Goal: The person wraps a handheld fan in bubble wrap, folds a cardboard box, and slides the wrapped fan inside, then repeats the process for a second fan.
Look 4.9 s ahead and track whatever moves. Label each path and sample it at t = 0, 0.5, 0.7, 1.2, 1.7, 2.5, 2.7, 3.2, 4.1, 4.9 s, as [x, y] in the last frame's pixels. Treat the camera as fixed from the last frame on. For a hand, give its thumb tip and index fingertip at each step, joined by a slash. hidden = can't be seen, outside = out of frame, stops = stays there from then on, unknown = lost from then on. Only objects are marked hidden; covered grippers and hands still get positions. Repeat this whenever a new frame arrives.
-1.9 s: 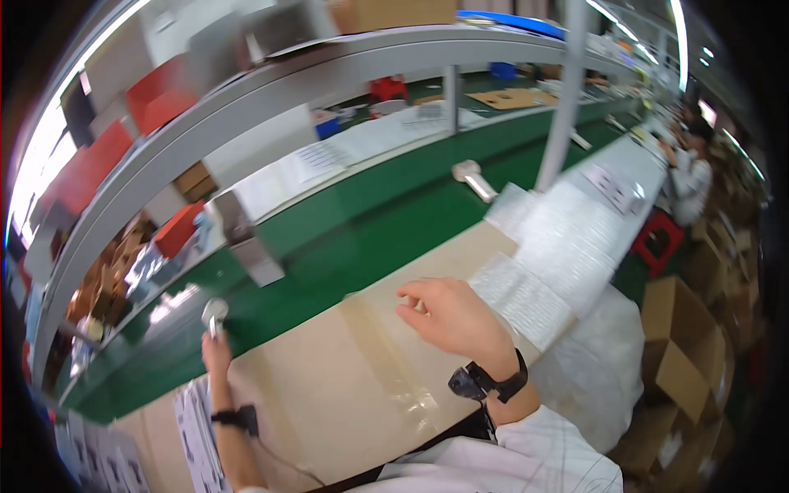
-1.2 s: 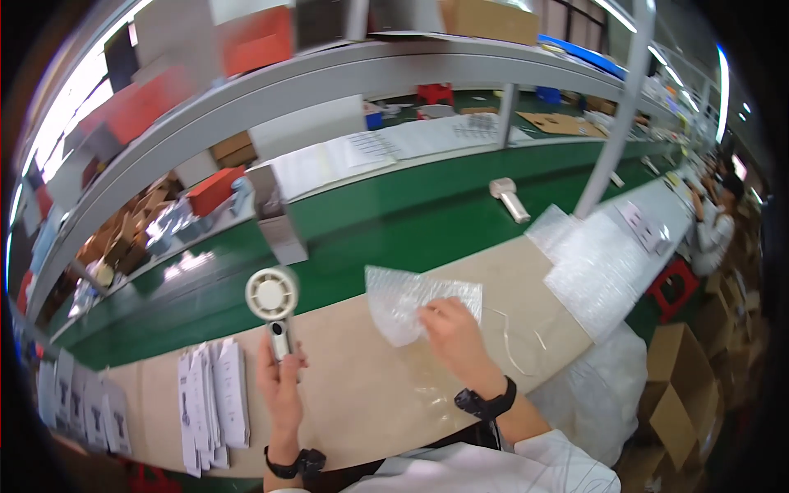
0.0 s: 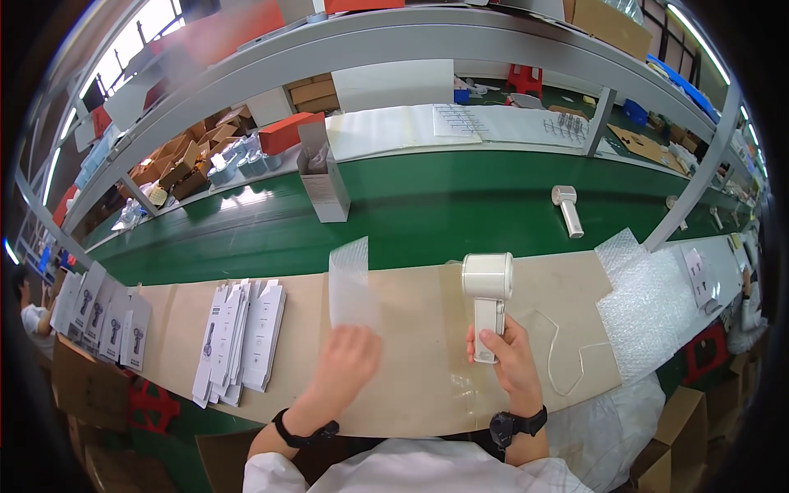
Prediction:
white handheld fan: [488, 302] [497, 309] [486, 319] [463, 328] [444, 337] [432, 343] [441, 336] [437, 331] [457, 334] [453, 329]
bubble wrap bag: [353, 290] [399, 307] [380, 315] [370, 317] [368, 319] [381, 295] [377, 297] [402, 281] [392, 276] [385, 310]
left hand: [363, 355]/[366, 344] [425, 352]/[424, 344] [412, 340]/[409, 331] [401, 337]/[400, 318] [403, 330]/[398, 314] [399, 321]/[401, 320] [405, 326]/[405, 325] [412, 333]/[411, 331] [415, 314]/[411, 303] [419, 319]/[417, 316]
right hand: [482, 331]/[477, 322] [500, 332]/[495, 332] [490, 342]/[484, 343] [469, 350]/[465, 353] [451, 357]/[452, 365] [446, 364]/[450, 362] [448, 355]/[448, 359] [446, 354]/[442, 349] [471, 346]/[462, 352] [474, 337]/[465, 329]

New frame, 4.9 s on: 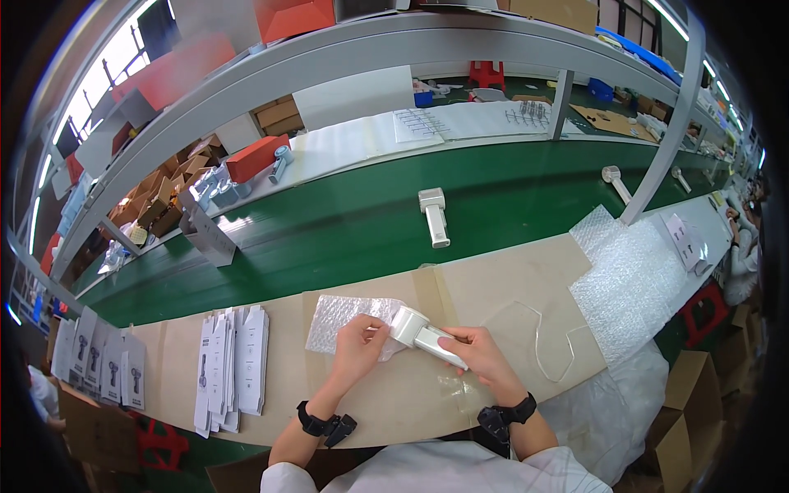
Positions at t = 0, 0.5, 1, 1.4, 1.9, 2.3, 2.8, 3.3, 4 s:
white handheld fan: [424, 335] [420, 338] [410, 337] [401, 342] [386, 340] [379, 337] [492, 317] stops
bubble wrap bag: [354, 324] [376, 313] [364, 313] [386, 332] [391, 333] [383, 329] [491, 312] stops
white cardboard fan box: hidden hidden hidden hidden hidden [219, 361] [284, 339] [429, 332] [412, 300]
left hand: [386, 329]/[384, 326] [420, 348]/[419, 345] [420, 360]/[422, 355] [440, 373]/[442, 366] [416, 375]/[414, 369] [228, 353]/[204, 344] [305, 378]/[258, 317] [400, 380]/[400, 306] [379, 327]/[370, 276]
right hand: [441, 341]/[433, 334] [436, 340]/[428, 333] [435, 355]/[427, 335] [437, 364]/[424, 344] [445, 350]/[445, 344] [410, 353]/[409, 322] [430, 342]/[427, 314] [435, 355]/[420, 333] [458, 304]/[443, 283]

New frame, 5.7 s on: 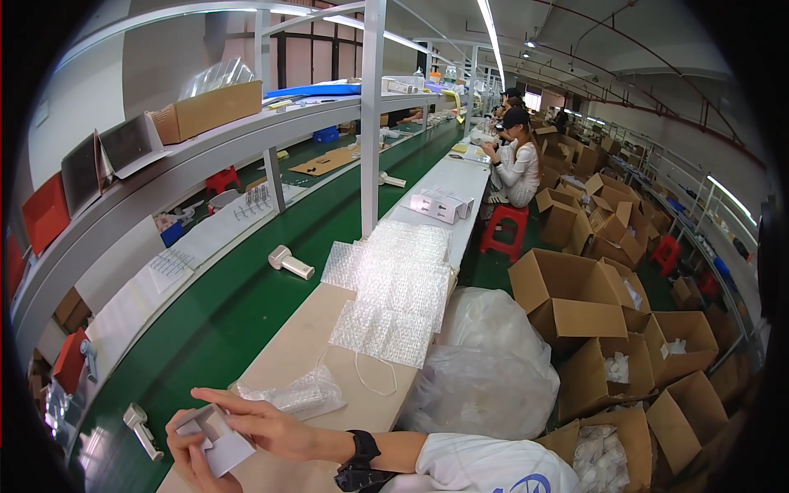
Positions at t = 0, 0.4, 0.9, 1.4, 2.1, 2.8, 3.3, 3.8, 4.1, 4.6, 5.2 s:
white handheld fan: [300, 397] [300, 397] [300, 397] [300, 397] [300, 397] [295, 394] [289, 421] [286, 447] [288, 450] [272, 444] hidden
bubble wrap bag: [296, 396] [296, 396] [296, 396] [296, 396] [296, 396] [298, 396] [293, 421] [307, 443] [312, 441] [304, 439] [164, 430]
white cardboard fan box: [216, 440] [219, 446] [218, 454] [190, 456] [193, 463] [167, 442] [193, 464] [208, 475] [210, 475] [214, 468] [128, 404]
left hand: [201, 452]/[178, 427] [206, 457]/[198, 436] [216, 454]/[194, 429] [218, 440]/[205, 417] [152, 484]/[159, 478] [186, 458]/[156, 424] [229, 479]/[190, 447] [253, 482]/[216, 455] [250, 482]/[227, 463] [257, 471]/[229, 452] [138, 392]/[111, 400]
right hand: [232, 429]/[199, 389] [232, 440]/[200, 410] [229, 452]/[200, 415] [236, 435]/[207, 402] [282, 417]/[257, 385] [302, 390]/[293, 394] [287, 416]/[277, 420] [292, 447]/[284, 440] [276, 438]/[283, 446] [265, 432]/[257, 431] [263, 412]/[259, 412]

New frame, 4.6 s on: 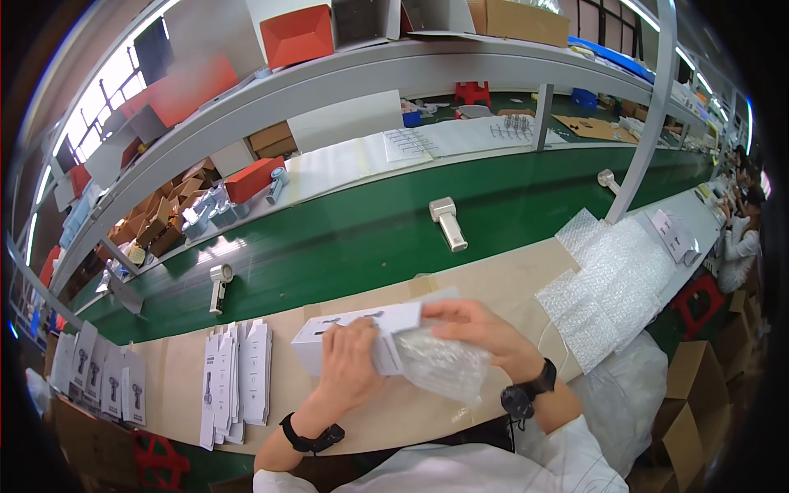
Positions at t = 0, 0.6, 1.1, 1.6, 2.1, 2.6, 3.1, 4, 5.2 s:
bubble wrap bag: [441, 361] [317, 273] [249, 216] [249, 216] hidden hidden hidden hidden hidden
white cardboard fan box: [360, 341] [301, 237] [243, 233] stops
white handheld fan: [219, 287] [219, 287] [219, 287] [162, 286] [342, 334] [410, 321] [407, 334] [417, 345] [417, 346]
bubble wrap bag: hidden hidden hidden [575, 297] [589, 297] [559, 267] [331, 346] [323, 351] [340, 339]
left hand: [384, 362]/[379, 332] [317, 233]/[281, 226] [256, 263]/[232, 249] [208, 311]/[200, 318] [331, 383]/[318, 365] [400, 359]/[383, 333] [307, 376]/[306, 384] [380, 355]/[378, 352] [382, 362]/[378, 348]
right hand: [430, 338]/[421, 332] [434, 317]/[429, 314] [418, 343]/[412, 343] [424, 340]/[419, 339] [550, 301]/[557, 296] [566, 300]/[567, 293] [422, 363]/[418, 353] [439, 374]/[425, 332] [434, 363]/[423, 344]

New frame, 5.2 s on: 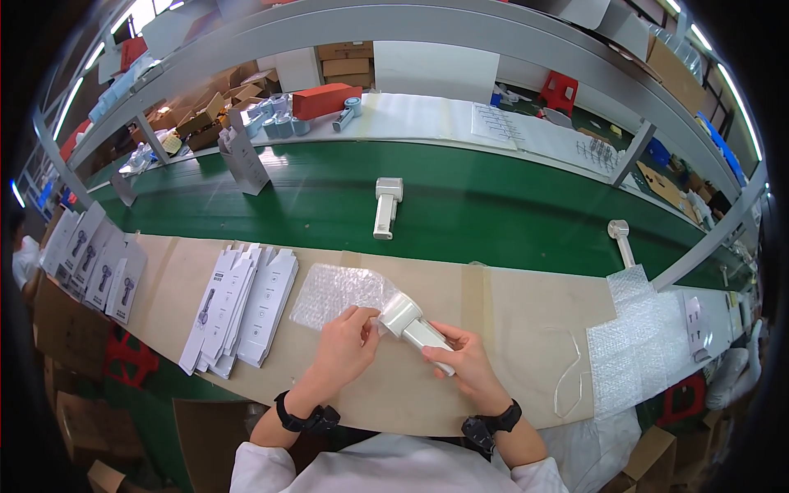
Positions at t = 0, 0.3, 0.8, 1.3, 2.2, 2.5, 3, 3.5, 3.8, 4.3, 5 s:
white handheld fan: [414, 328] [411, 334] [413, 325] [421, 330] [412, 318] [426, 323] [439, 315] [421, 306] [424, 349] [476, 343] [476, 343]
bubble wrap bag: [341, 297] [347, 295] [369, 279] [382, 303] [401, 266] [412, 262] [421, 271] [425, 302] [423, 356] [468, 348] [468, 348]
white handheld fan: [387, 206] [387, 206] [387, 206] [387, 206] [387, 206] [387, 206] [387, 206] [387, 206] [387, 206] [281, 198] [374, 267]
bubble wrap bag: hidden hidden hidden hidden hidden hidden hidden hidden hidden [616, 364] [628, 331]
left hand: [374, 330]/[376, 314] [376, 336]/[378, 319] [392, 330]/[392, 324] [379, 336]/[389, 319] [402, 324]/[404, 320] [405, 326]/[408, 319] [417, 336]/[420, 329] [439, 352]/[441, 344] [463, 380]/[469, 373] [291, 211]/[273, 203] [342, 300]/[339, 264]
right hand: [423, 351]/[421, 327] [421, 352]/[416, 329] [417, 355]/[421, 320] [440, 338]/[417, 327] [424, 357]/[428, 329] [426, 350]/[435, 325] [446, 328]/[455, 319] [448, 336]/[452, 313] [467, 327]/[458, 313] [505, 327]/[506, 323] [612, 343]/[617, 336]

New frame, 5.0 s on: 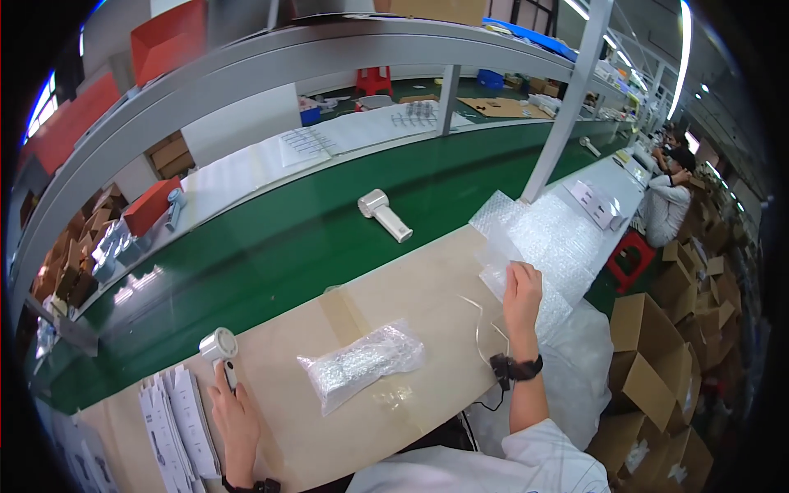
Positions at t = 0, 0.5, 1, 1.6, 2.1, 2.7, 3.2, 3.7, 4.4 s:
white handheld fan: [222, 357] [153, 411] [230, 435] [218, 462] [220, 455] [226, 462] [232, 456] [236, 444] [239, 464]
bubble wrap bag: [509, 261] [253, 396] [249, 430] [237, 416] [226, 419] [219, 422] [223, 411] [215, 408] [236, 446]
left hand: [235, 389]/[214, 361] [204, 426]/[168, 409] [316, 432]/[294, 414] [297, 425]/[287, 424] [270, 424]/[267, 421] [263, 431]/[259, 427] [278, 434]/[275, 431] [302, 439]/[297, 434] [300, 442]/[295, 439]
right hand: [503, 279]/[504, 270] [273, 408]/[262, 400] [323, 401]/[314, 386] [350, 405]/[335, 386] [325, 430]/[309, 403] [318, 430]/[301, 413] [311, 428]/[298, 410] [307, 427]/[295, 411] [314, 438]/[298, 418]

